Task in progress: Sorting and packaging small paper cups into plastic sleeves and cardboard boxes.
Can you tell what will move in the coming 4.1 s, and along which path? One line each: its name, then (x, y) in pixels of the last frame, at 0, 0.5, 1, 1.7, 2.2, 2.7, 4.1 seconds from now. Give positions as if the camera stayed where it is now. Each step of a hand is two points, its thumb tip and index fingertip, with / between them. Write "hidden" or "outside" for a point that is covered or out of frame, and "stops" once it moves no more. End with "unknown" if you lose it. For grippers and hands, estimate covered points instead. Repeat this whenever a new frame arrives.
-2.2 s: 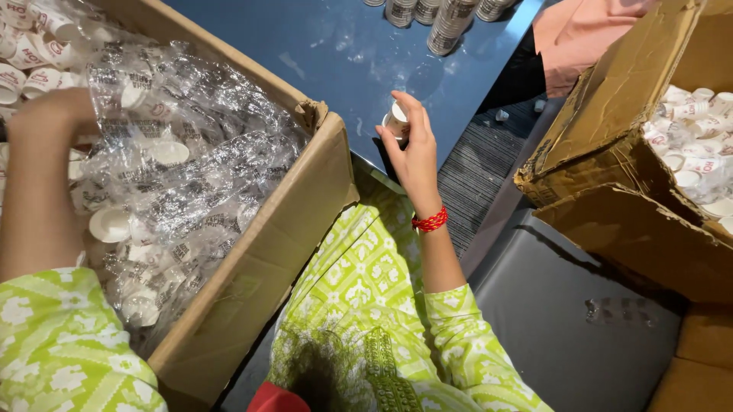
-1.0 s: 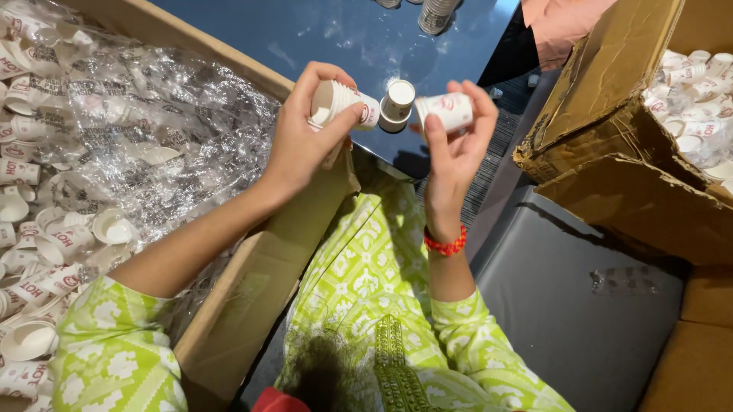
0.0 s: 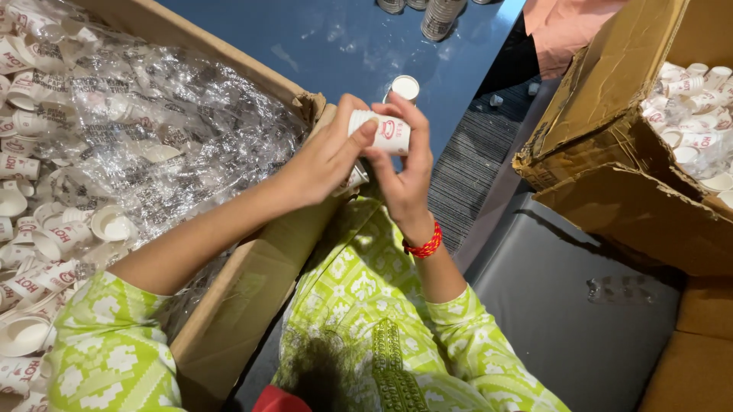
small bunch of nested white paper cups: (379, 132) (426, 80) (405, 82) hidden hidden hidden hidden
white paper cup with red print: (389, 134) (433, 81) (405, 81) (405, 81) (405, 81) hidden hidden
white paper cup with red print: (357, 174) (345, 162) (350, 162) (351, 140) (466, 81) (418, 64) (394, 84)
left hand: (359, 115)/(360, 117) (344, 100)/(356, 92) (352, 107)/(359, 95) (338, 88)/(377, 101) (348, 97)/(374, 96) (349, 101)/(373, 99) (358, 106)/(380, 120)
right hand: (388, 147)/(409, 98) (413, 79)/(448, 47) (380, 98)/(421, 43) (347, 165)/(338, 140) (503, 77)/(475, 51) (391, 68)/(416, 56) (605, 403)/(603, 387)

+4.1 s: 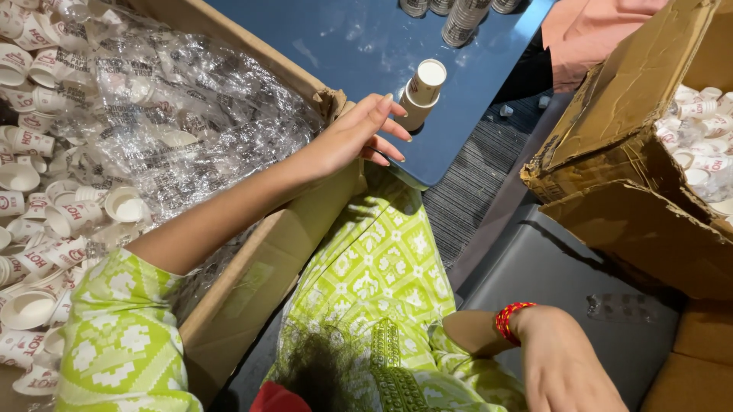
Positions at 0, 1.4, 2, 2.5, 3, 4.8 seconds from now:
tall stack of white paper cups: (419, 96) (419, 96) (419, 96) (420, 115) (420, 121) (425, 127)
left hand: (383, 99)/(402, 115) (296, 29)/(339, 62) (64, 95)/(23, 59) unknown
right hand: outside/(610, 398) outside/(598, 396) (476, 262)/(475, 222) (392, 128)/(445, 86) (393, 131)/(426, 108) (393, 142)/(428, 121)

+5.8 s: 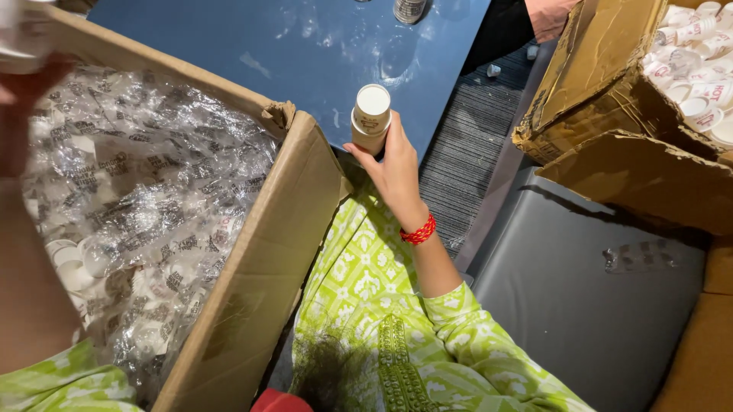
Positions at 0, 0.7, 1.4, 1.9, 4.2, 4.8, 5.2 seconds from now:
tall stack of white paper cups: (370, 120) (371, 129) (365, 118) (357, 122) (370, 119) (381, 130) (381, 130)
handful of white paper cups with red print: hidden hidden hidden hidden (54, 94) (195, 206) (179, 236)
right hand: (345, 143)/(377, 113) (353, 146)/(373, 110) (340, 147)/(372, 116) (336, 149)/(366, 113) (342, 145)/(374, 114) (377, 151)/(433, 109) (184, 265)/(175, 219)

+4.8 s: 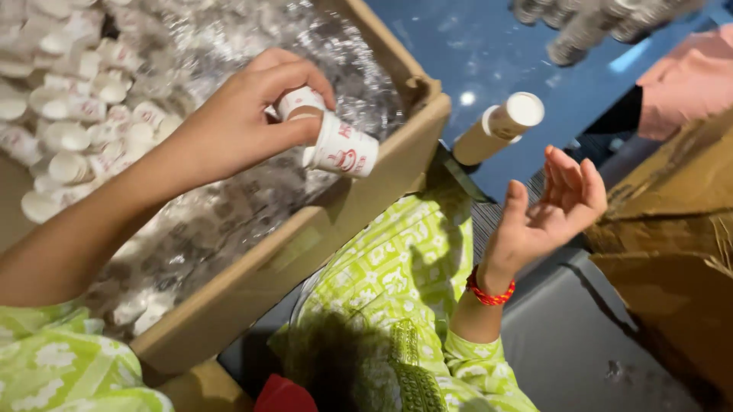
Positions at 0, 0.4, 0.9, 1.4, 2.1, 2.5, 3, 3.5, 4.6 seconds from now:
tall stack of white paper cups: (495, 129) (495, 129) (495, 129) (495, 129) (430, 132) (506, 130) (529, 129) (520, 129) (555, 132)
handful of white paper cups with red print: (334, 140) (292, 156) (193, 179) (245, 208) (464, 108) hidden hidden hidden hidden
few nested white paper cups: hidden hidden hidden hidden hidden hidden (635, 112) (620, 76) (194, 140)
left hand: (317, 133)/(324, 108) (280, 163)/(279, 122) (180, 211)/(193, 173) (216, 252)/(226, 177) (435, 167)/(455, 63) (500, 163)/(540, 55) (577, 143)/(618, 79) (566, 100)/(559, 65) (364, 99)/(376, 97)
right hand: (511, 175)/(589, 164) (284, 184)/(300, 139) (185, 205)/(171, 174) (242, 247)/(281, 180) (427, 128)/(486, 81) (491, 127)/(565, 104) (495, 140)/(544, 124) (495, 130)/(542, 124) (536, 187)/(604, 174)

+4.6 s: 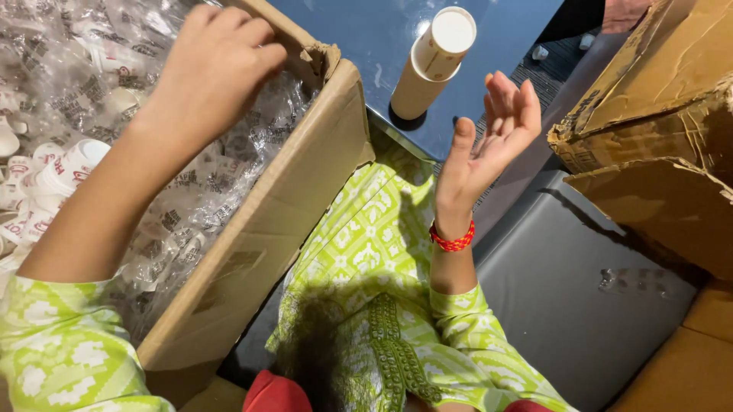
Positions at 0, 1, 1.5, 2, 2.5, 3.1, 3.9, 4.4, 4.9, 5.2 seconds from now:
clear printed plastic sleeve: (261, 97) (386, 217) (516, 240) (432, 227) (470, 195) (439, 251) (478, 272) (468, 225) (470, 20) (461, 31)
left hand: (260, 74)/(272, 69) (423, 115)/(433, 120) (421, 133)/(407, 135) (423, 186)/(432, 104) (423, 210)/(438, 124) (431, 186)/(446, 157) (431, 143)/(419, 137) (436, 82)/(429, 87) (449, 5)/(436, 11) (419, 46)/(412, 46)
right hand: (458, 123)/(523, 90) (405, 173)/(432, 171) (438, 185)/(455, 165) (421, 177)/(443, 172) (473, 153)/(495, 179) (416, 186)/(453, 194) (483, 173)/(460, 190) (464, 122)/(468, 125) (504, 32)/(496, 45) (483, 58)/(479, 71)

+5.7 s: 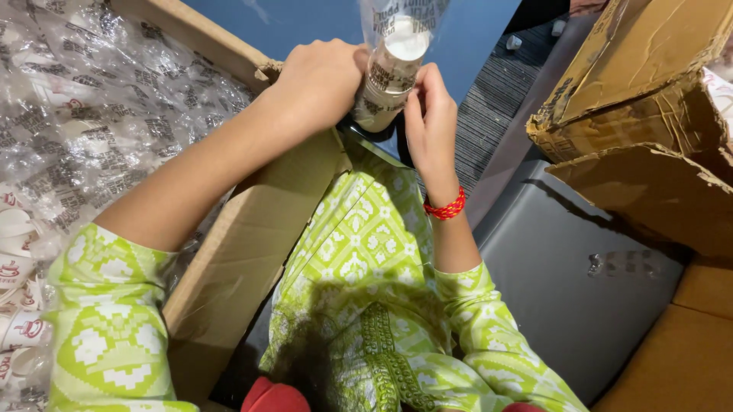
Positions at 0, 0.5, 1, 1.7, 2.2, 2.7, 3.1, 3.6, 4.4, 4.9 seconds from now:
tall stack of white paper cups: (389, 78) (385, 80) (386, 125) (375, 130) (363, 137) (355, 143) (385, 138) (383, 136) (386, 130) (375, 154)
clear printed plastic sleeve: (394, 51) (389, 67) (372, 134) (360, 135) (353, 140) (348, 144) (377, 139) (376, 134) (378, 128) (374, 149)
left hand: (351, 77)/(360, 69) (353, 92)/(348, 101) (412, 62)/(414, 48) (424, 64)/(423, 49) (416, 61)/(421, 40) (428, 60)/(420, 47) (407, 156)/(430, 76) (408, 152)/(450, 82) (406, 160)/(447, 100) (419, 77)/(448, 55)
right hand: (410, 86)/(413, 88) (407, 106)/(404, 93) (452, 75)/(446, 81) (404, 115)/(428, 86) (391, 128)/(414, 94) (402, 135)/(404, 102) (458, 96)/(445, 85) (452, 96)/(445, 100) (436, 108)/(433, 109) (414, 118)/(426, 112)

